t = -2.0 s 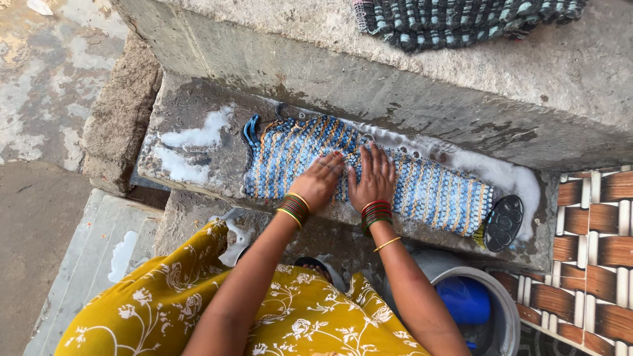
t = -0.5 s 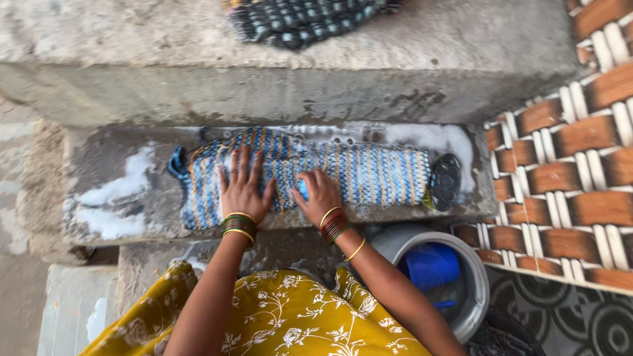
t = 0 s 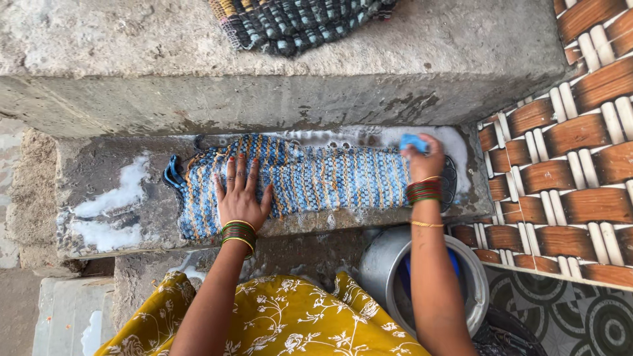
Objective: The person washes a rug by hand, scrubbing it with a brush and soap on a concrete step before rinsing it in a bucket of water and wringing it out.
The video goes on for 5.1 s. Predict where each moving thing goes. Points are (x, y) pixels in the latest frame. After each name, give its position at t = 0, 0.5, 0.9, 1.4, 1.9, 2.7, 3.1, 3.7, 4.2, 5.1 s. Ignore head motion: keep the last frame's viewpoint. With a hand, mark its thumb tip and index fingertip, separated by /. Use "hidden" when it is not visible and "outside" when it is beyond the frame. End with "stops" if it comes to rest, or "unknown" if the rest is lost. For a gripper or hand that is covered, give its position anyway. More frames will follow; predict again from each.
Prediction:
blue soap bar: (413, 143) (434, 143) stops
left hand: (270, 185)/(253, 157) (269, 184)/(254, 156) (267, 183)/(252, 155) (269, 184)/(253, 157) (267, 184)/(254, 157) (267, 173)/(257, 152) (262, 178)/(231, 154) (217, 175)/(174, 172) (275, 178)/(248, 149) (247, 177)/(216, 154)
right hand: (409, 146)/(419, 137) (300, 180)/(325, 153) (343, 167)/(371, 147) (331, 172)/(360, 146) (263, 202)/(269, 166) (327, 174)/(333, 150) stops

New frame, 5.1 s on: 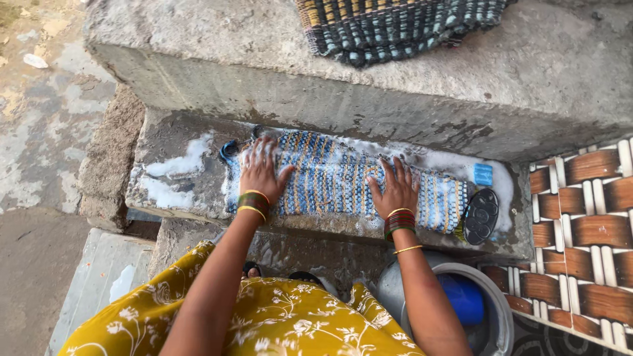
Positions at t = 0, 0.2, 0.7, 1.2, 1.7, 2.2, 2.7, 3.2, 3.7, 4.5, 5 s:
black oval scrub brush: (481, 216) (481, 216) (481, 216) (481, 216) (481, 216) (481, 216) (481, 216) (481, 216) (481, 216) (481, 216) (487, 204)
left hand: (296, 167)/(273, 141) (331, 182)/(306, 152) (330, 165)/(322, 139) (357, 184)/(338, 155) (295, 167)/(286, 143) (346, 192)/(339, 166) (351, 193)/(345, 169) (355, 193)/(345, 169) (344, 190)/(344, 175) (309, 188)/(314, 176) (328, 207)/(323, 181)
right hand: (370, 180)/(383, 161) (370, 180)/(383, 161) (381, 179)/(387, 165) (379, 179)/(387, 163) (378, 179)/(386, 163) (379, 179)/(390, 162) (359, 184)/(378, 160) (382, 192)/(404, 176) (433, 191)/(453, 185) (433, 194)/(431, 181) (466, 210)/(502, 202)

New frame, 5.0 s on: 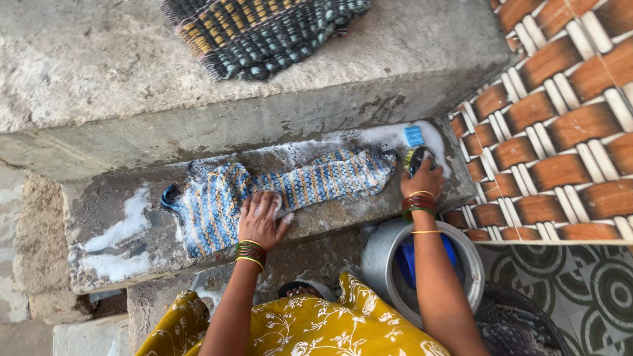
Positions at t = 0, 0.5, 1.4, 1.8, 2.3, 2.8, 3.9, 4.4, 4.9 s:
black oval scrub brush: (419, 162) (306, 185) (339, 171) (367, 164) (342, 164) (327, 181) (303, 193) (289, 201) (298, 197)
right hand: (406, 173)/(430, 156) (302, 206)/(298, 172) (329, 176)/(346, 160) (357, 170)/(368, 143) (338, 174)/(339, 147) (325, 195)/(325, 163) (299, 207)/(293, 180) (290, 210)/(287, 180) (301, 212)/(302, 180)

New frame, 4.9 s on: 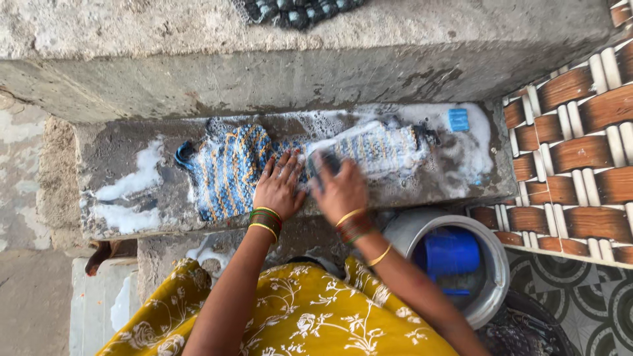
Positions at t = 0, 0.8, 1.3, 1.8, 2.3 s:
black oval scrub brush: (323, 168) (396, 133) (386, 158) (356, 158) (317, 169)
right hand: (324, 185)/(329, 151) (382, 138)/(395, 111) (376, 169)/(383, 140) (350, 173)/(357, 139) (307, 184)/(310, 150)

